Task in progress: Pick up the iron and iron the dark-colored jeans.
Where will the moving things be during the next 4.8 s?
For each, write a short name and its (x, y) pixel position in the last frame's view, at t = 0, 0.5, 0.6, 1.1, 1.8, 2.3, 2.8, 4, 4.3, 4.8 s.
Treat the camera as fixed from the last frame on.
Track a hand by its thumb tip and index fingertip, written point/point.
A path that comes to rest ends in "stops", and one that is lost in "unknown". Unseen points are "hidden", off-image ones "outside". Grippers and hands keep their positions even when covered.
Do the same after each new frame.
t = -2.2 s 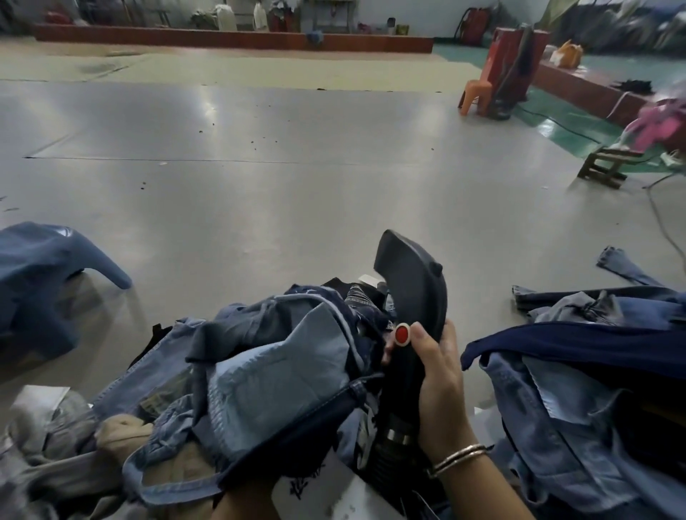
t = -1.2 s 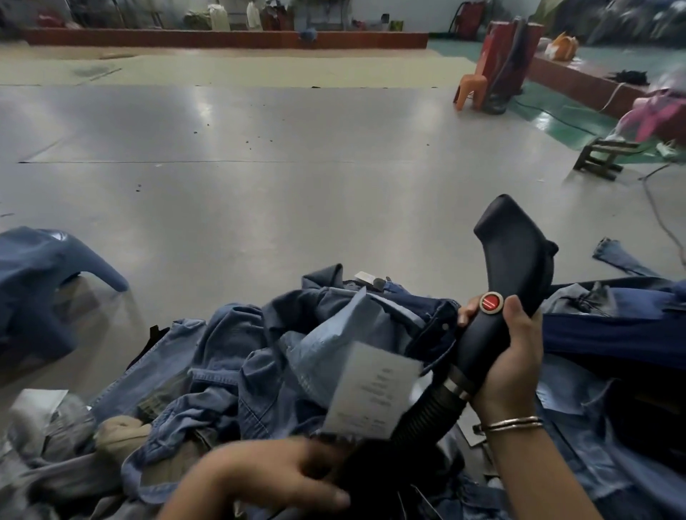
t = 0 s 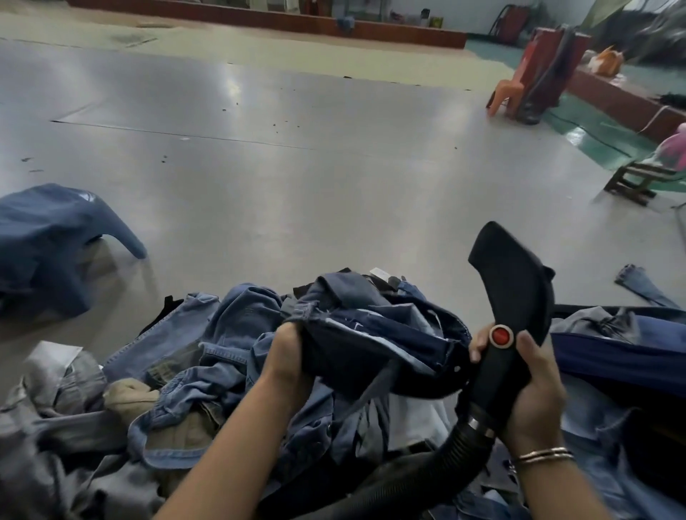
black handheld iron with hose: (512, 327) (484, 346) (431, 362) (428, 358) (403, 387) (390, 384) (408, 375) (446, 335) (469, 326) (497, 328)
dark blue jeans: (375, 343) (343, 329) (333, 333) (348, 371) (343, 386) (337, 386) (344, 377) (367, 378) (381, 389) (413, 391)
left hand: (312, 315)/(342, 310) (298, 299)/(332, 293) (296, 301)/(333, 297) (333, 317)/(362, 310) (323, 322)/(358, 319) (320, 319)/(353, 312) (321, 314)/(358, 302) (350, 345)/(389, 344) (362, 388)/(388, 366) (396, 362)/(401, 370)
right hand: (512, 331)/(504, 311) (479, 358)/(462, 320) (437, 389)/(419, 338) (434, 375)/(405, 357) (406, 405)/(385, 375) (397, 405)/(375, 373) (406, 394)/(387, 368) (438, 336)/(429, 326) (469, 318)/(456, 317) (497, 313)/(468, 334)

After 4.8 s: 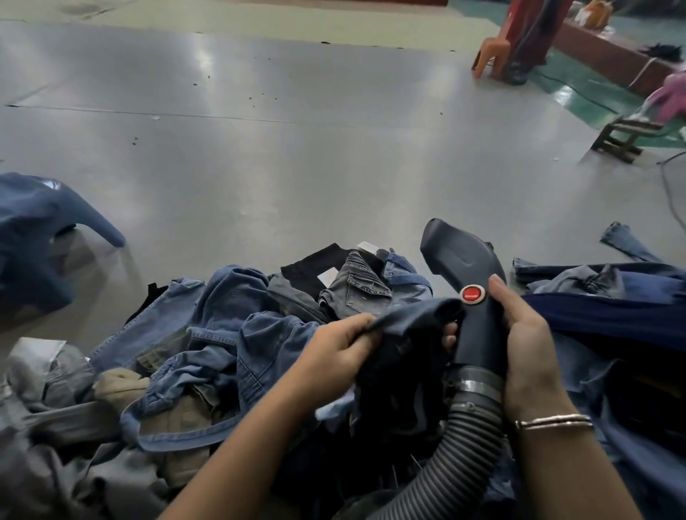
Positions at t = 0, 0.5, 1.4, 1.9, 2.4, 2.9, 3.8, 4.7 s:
black handheld iron with hose: (479, 289) (461, 293) (407, 340) (393, 316) (435, 298) (437, 315) (448, 309) (423, 324)
dark blue jeans: (397, 359) (366, 366) (331, 362) (331, 351) (344, 345) (324, 341) (333, 342) (348, 354)
left hand: (380, 332)/(385, 339) (358, 311)/(383, 330) (278, 272)/(307, 271) (295, 273)/(346, 275) (327, 288)/(345, 292) (275, 280)/(293, 278) (309, 304)/(326, 292) (324, 319)/(334, 294)
right hand: (479, 273)/(450, 297) (456, 275)/(445, 299) (400, 356)/(385, 352) (384, 321)/(375, 305) (431, 295)/(424, 272) (431, 318)/(421, 316) (440, 309)/(429, 320) (409, 320)/(403, 330)

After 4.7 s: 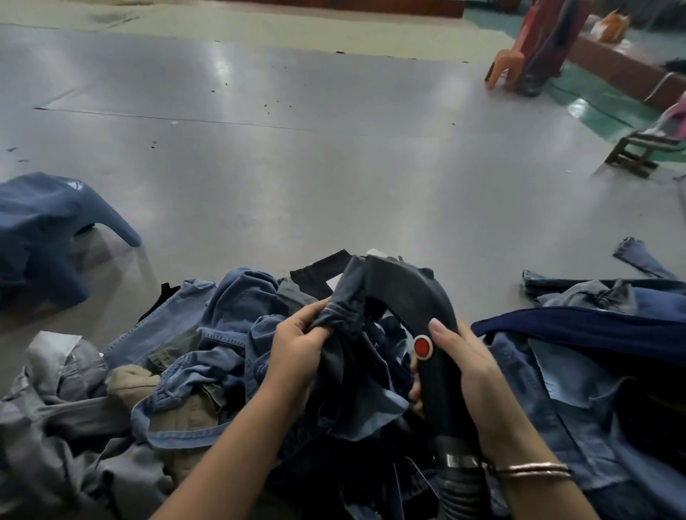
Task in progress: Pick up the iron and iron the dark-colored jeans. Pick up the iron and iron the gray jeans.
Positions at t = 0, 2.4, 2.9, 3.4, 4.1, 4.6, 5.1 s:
black handheld iron with hose: (432, 332) hidden (474, 335) (471, 338) (472, 336) (443, 345) (434, 343)
dark blue jeans: (356, 359) (657, 381) stops
gray jeans: (374, 291) (374, 291) (374, 291) (375, 299) (307, 340) (313, 334) (313, 332)

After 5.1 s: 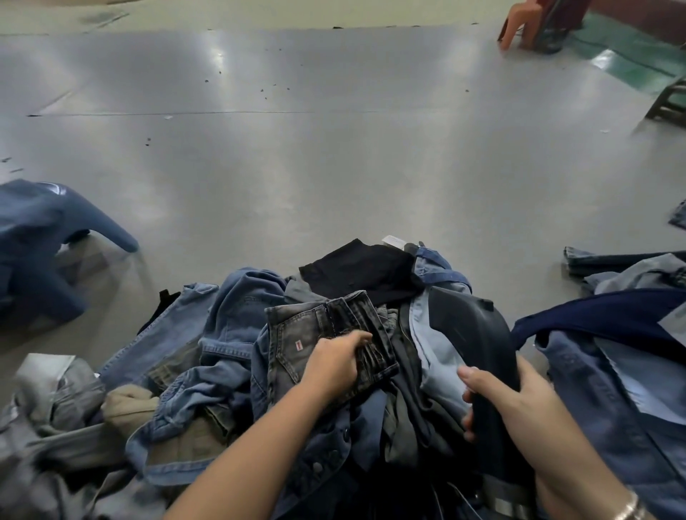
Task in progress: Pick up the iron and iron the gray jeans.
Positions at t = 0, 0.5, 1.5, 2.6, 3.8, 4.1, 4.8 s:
black handheld iron with hose: (490, 359) (487, 355) (530, 442) (459, 419) (455, 449) (441, 427) (481, 441)
gray jeans: (327, 343) (336, 360) (323, 390) (315, 361) (280, 368) (286, 365) (320, 402)
left hand: (350, 350)/(372, 332) (362, 323)/(337, 319) (275, 330)/(323, 316) (328, 336)/(366, 321) (305, 326)/(350, 318) (321, 333)/(354, 326) (298, 341)/(346, 332)
right hand: (454, 366)/(462, 365) (452, 364)/(461, 357) (475, 482)/(483, 470) (415, 427)/(440, 480) (414, 475)/(439, 502) (404, 439)/(427, 463) (432, 465)/(454, 498)

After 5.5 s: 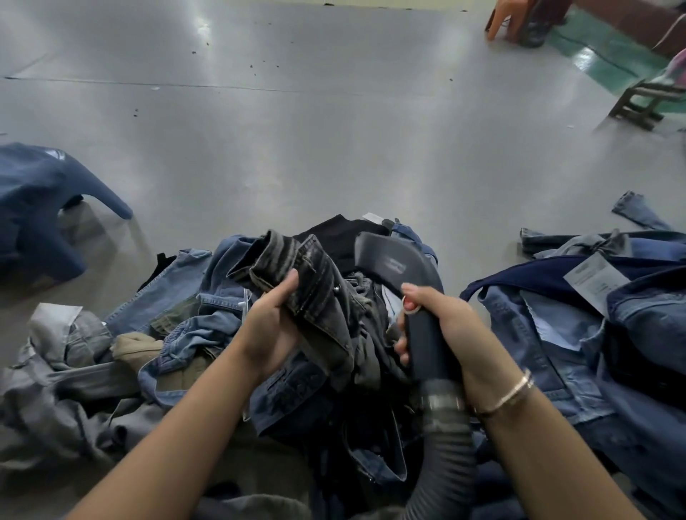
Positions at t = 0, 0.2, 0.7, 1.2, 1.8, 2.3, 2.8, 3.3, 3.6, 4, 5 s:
black handheld iron with hose: (420, 292) (368, 338) (388, 302) (380, 319) (377, 333) (382, 315) (376, 319) (431, 280) (388, 305) (394, 318) (406, 276)
gray jeans: (316, 295) (281, 278) (303, 288) (303, 291) (285, 271) (293, 269) (297, 275) (314, 301) (322, 312) (319, 311) (332, 293)
left hand: (300, 272)/(331, 269) (295, 259)/(337, 277) (316, 288)/(338, 282) (295, 270)/(331, 270) (285, 254)/(332, 261) (290, 263)/(319, 257) (305, 272)/(329, 270) (286, 264)/(323, 259) (306, 269)/(340, 269) (299, 264)/(337, 262) (289, 252)/(330, 252)
right hand: (392, 290)/(402, 314) (342, 347)/(356, 371) (364, 304)/(378, 327) (354, 324)/(369, 349) (351, 347)/(363, 371) (357, 323)/(370, 348) (349, 327)/(362, 352) (402, 283)/(411, 306) (363, 312)/(376, 328) (371, 326)/(386, 342) (382, 284)/(382, 267)

